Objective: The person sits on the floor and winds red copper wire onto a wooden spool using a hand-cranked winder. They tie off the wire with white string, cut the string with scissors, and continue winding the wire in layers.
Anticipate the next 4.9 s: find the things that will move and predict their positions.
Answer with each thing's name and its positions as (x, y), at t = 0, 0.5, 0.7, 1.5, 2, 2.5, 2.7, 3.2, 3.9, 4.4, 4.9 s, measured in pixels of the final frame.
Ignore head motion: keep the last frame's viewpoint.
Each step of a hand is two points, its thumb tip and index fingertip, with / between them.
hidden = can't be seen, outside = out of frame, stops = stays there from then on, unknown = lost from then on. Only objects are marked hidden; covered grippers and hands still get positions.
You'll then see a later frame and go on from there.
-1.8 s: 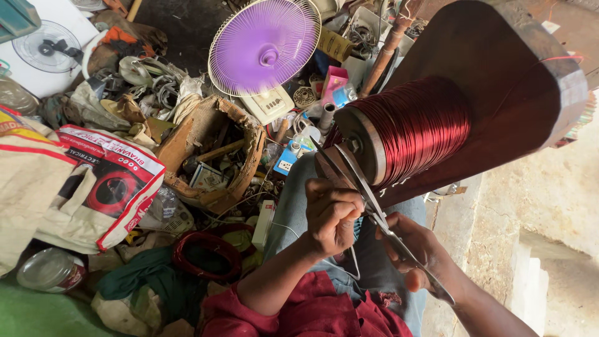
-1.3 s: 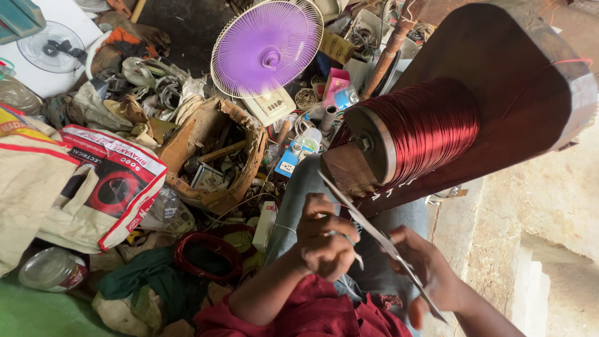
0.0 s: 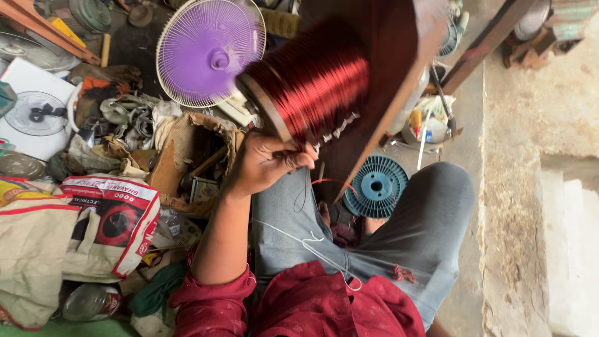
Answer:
wooden winder with red copper wire coil: (314, 82) (291, 65) (286, 68) (313, 88) (278, 91) (254, 70) (239, 83) (226, 82) (212, 79) (227, 63) (248, 38)
left hand: (308, 160)/(311, 155) (304, 137)/(307, 135) (301, 139)/(303, 137) (295, 133)/(287, 133) (298, 144)/(295, 138) (285, 129)/(295, 118) (292, 135)/(296, 129) (281, 130)/(285, 127) (269, 102)/(274, 107) (289, 79)/(292, 80) (312, 72)/(314, 69)
right hand: (404, 250)/(406, 258) (480, 182)/(487, 157) (391, 179)/(393, 165) (512, 268)/(508, 268) (366, 174)/(389, 135) (318, 85)/(321, 79) (297, 85)/(300, 82) (304, 130)/(311, 130) (332, 164)/(327, 156) (315, 173)/(354, 166) (291, 207)/(298, 212)

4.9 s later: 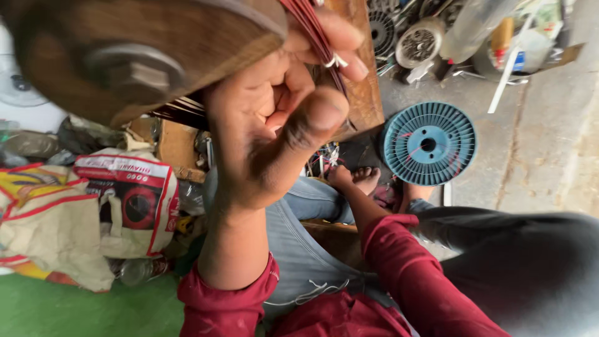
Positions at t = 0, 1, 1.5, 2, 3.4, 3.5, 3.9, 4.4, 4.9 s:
wooden winder with red copper wire coil: (168, 28) outside (258, 14) (263, 25) outside outside outside (245, 14) outside
red-handled pliers: hidden hidden hidden hidden (371, 288) (371, 302) (347, 260) (357, 186) (357, 159)
left hand: (336, 103)/(341, 56) (360, 60)/(364, 36) (379, 66)/(382, 37) (382, 60)/(385, 35) (356, 106)/(372, 65) (359, 121)/(368, 79) (366, 124)/(356, 99) (374, 133)/(361, 120) (345, 119)/(346, 98)
right hand: (319, 164)/(327, 169) (327, 161)/(332, 152) (319, 158)/(317, 146) (350, 163)/(353, 158) (354, 275)/(335, 229) (351, 301)/(329, 272) (342, 264)/(340, 252) (357, 230)/(337, 182) (352, 192)/(342, 170)

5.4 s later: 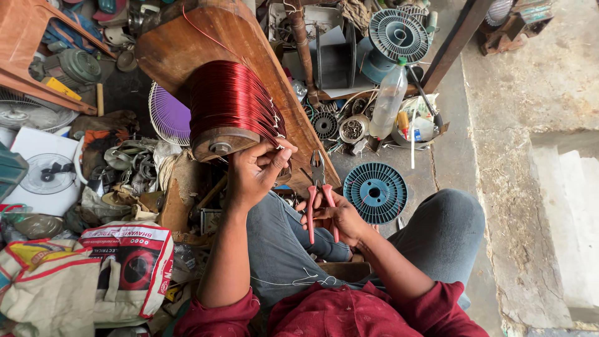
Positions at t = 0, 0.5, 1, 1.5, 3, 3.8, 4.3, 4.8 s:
wooden winder with red copper wire coil: (232, 105) (230, 108) (247, 104) (244, 102) (258, 123) (285, 103) (285, 108) (281, 110)
red-handled pliers: (320, 192) (322, 191) (339, 194) (364, 200) (357, 195) stops
left hand: (287, 153)/(292, 150) (286, 153)/(290, 151) (295, 152)/(301, 152) (293, 155)/(289, 147) (277, 185)/(285, 165) (306, 191)/(299, 169) (322, 192)/(303, 169) (311, 167)/(300, 170)
right hand: (316, 213)/(309, 194) (325, 217)/(315, 194) (338, 220)/(326, 197) (356, 211)/(351, 196) (275, 202)/(301, 120) (331, 104)/(341, 91) stops

